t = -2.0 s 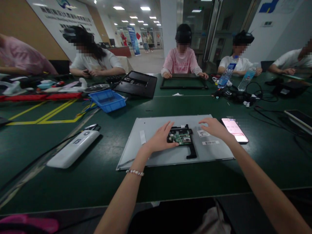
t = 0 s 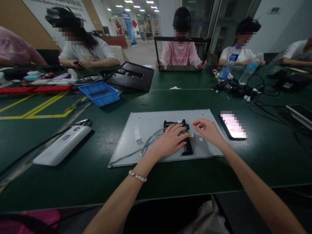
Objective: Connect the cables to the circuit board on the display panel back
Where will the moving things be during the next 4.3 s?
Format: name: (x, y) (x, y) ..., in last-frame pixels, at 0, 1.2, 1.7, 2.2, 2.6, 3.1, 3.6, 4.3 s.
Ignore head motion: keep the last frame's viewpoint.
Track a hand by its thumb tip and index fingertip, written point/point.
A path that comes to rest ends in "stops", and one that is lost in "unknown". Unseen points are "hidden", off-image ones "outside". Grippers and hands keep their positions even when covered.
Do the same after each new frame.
long white tape strip: (137, 133) (142, 129) (151, 142) (151, 142) (153, 145) (153, 145) (153, 147) (142, 126)
small white tape piece: (191, 135) (191, 135) (191, 135) (191, 135) (191, 135) (191, 135) (190, 135) (205, 129)
left hand: (186, 143)/(190, 137) (134, 128)/(136, 126) (145, 137)/(146, 137) (149, 142)/(152, 140) (150, 142)/(152, 142) (150, 139)/(151, 139) (159, 153)/(158, 146) (147, 137)/(148, 136)
right hand: (195, 127)/(193, 126) (179, 143)/(172, 140) (168, 156)/(160, 143) (151, 169)/(151, 156) (155, 180)/(153, 160) (165, 168)/(158, 156) (197, 138)/(190, 135) (208, 128)/(201, 127)

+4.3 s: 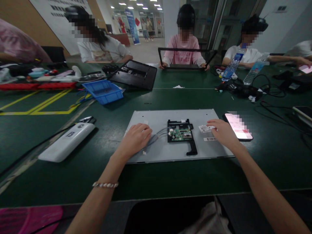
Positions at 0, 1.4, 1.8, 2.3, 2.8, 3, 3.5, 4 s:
small white tape piece: (183, 121) (183, 121) (183, 121) (183, 121) (196, 117) (188, 115) (171, 120) (172, 119)
left hand: (151, 135)/(152, 134) (151, 129)/(153, 121) (174, 119)/(175, 111) (180, 134)/(175, 115) (171, 142)/(172, 116) (170, 141)/(172, 116) (171, 143)/(173, 117) (171, 143)/(172, 117)
right hand: (213, 127)/(205, 126) (207, 119)/(201, 116) (205, 122)/(199, 119) (201, 121)/(198, 117) (199, 119)/(195, 119) (190, 116)/(187, 116) (175, 121)/(174, 124) (176, 122)/(173, 123)

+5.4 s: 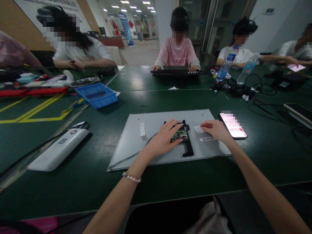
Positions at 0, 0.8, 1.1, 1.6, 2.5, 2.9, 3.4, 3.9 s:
long white tape strip: (142, 129) (142, 129) (142, 129) (144, 132) (147, 138) (151, 144) stops
small white tape piece: (201, 127) (190, 134) (190, 134) (191, 136) stops
left hand: (181, 140)/(184, 126) (188, 144)/(191, 136) (188, 144)/(191, 136) (157, 122)/(160, 116) (142, 132)/(144, 131) (146, 137)/(148, 137) (148, 141)/(152, 137) (149, 142)/(152, 140)
right hand: (203, 128)/(201, 127) (193, 133)/(190, 133) (193, 136)/(189, 135) (198, 132)/(194, 132) (196, 133)/(191, 133) (170, 147)/(163, 138) (153, 164)/(155, 157) (152, 179)/(150, 158)

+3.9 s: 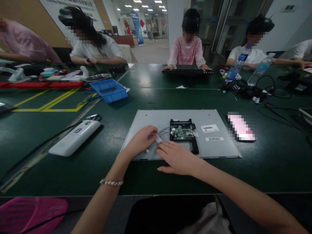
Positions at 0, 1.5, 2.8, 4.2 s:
small white tape piece: (196, 135) (197, 134) (209, 126) (204, 128)
left hand: (156, 136)/(158, 135) (158, 140)/(159, 134) (160, 140)/(161, 141) (172, 123)/(173, 120)
right hand: (157, 171)/(156, 152) (198, 134)/(193, 130) (208, 127)/(206, 126) (205, 132)/(202, 128)

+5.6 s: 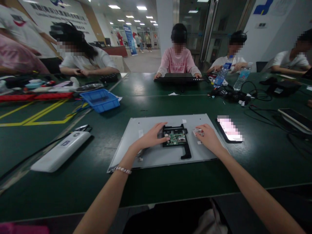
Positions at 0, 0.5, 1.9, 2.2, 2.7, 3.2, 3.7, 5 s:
small white tape piece: (184, 121) (184, 122) (167, 126) (167, 127) (167, 126) (167, 126) (167, 125) hidden
small white tape piece: (198, 131) hidden hidden hidden hidden hidden hidden (191, 134)
left hand: (168, 138)/(168, 123) (167, 145)/(169, 125) (168, 149)/(167, 126) (168, 149)/(167, 126) (168, 149)/(167, 125) (168, 148)/(167, 125) (168, 148)/(168, 124) (178, 147)/(184, 136)
right hand: (197, 133)/(195, 128) (188, 125)/(185, 122) (170, 128)/(169, 130) (169, 127)/(168, 129) (170, 128)/(168, 130) (171, 128)/(167, 129) (171, 128)/(167, 127) (195, 135)/(192, 132)

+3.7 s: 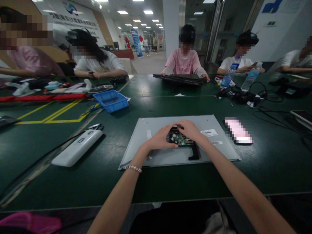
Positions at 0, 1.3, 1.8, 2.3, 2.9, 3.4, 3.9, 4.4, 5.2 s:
long white tape strip: (149, 134) (149, 134) (149, 134) (149, 134) (149, 134) (151, 137) (153, 138) (158, 145) (161, 148)
left hand: (177, 147)/(176, 123) (187, 146)/(193, 135) (188, 145)/(195, 135) (191, 146)/(196, 138) (189, 145)/(195, 136) (149, 136)/(151, 129) (150, 131)/(151, 131) (156, 138)/(157, 139) (162, 147)/(159, 145)
right hand: (179, 128)/(175, 126) (203, 134)/(200, 132) (198, 137)/(198, 137) (196, 138)/(194, 137) (199, 134)/(197, 134) (195, 135)/(191, 136) (190, 136)/(185, 135) (164, 173)/(158, 156) (164, 174)/(162, 159)

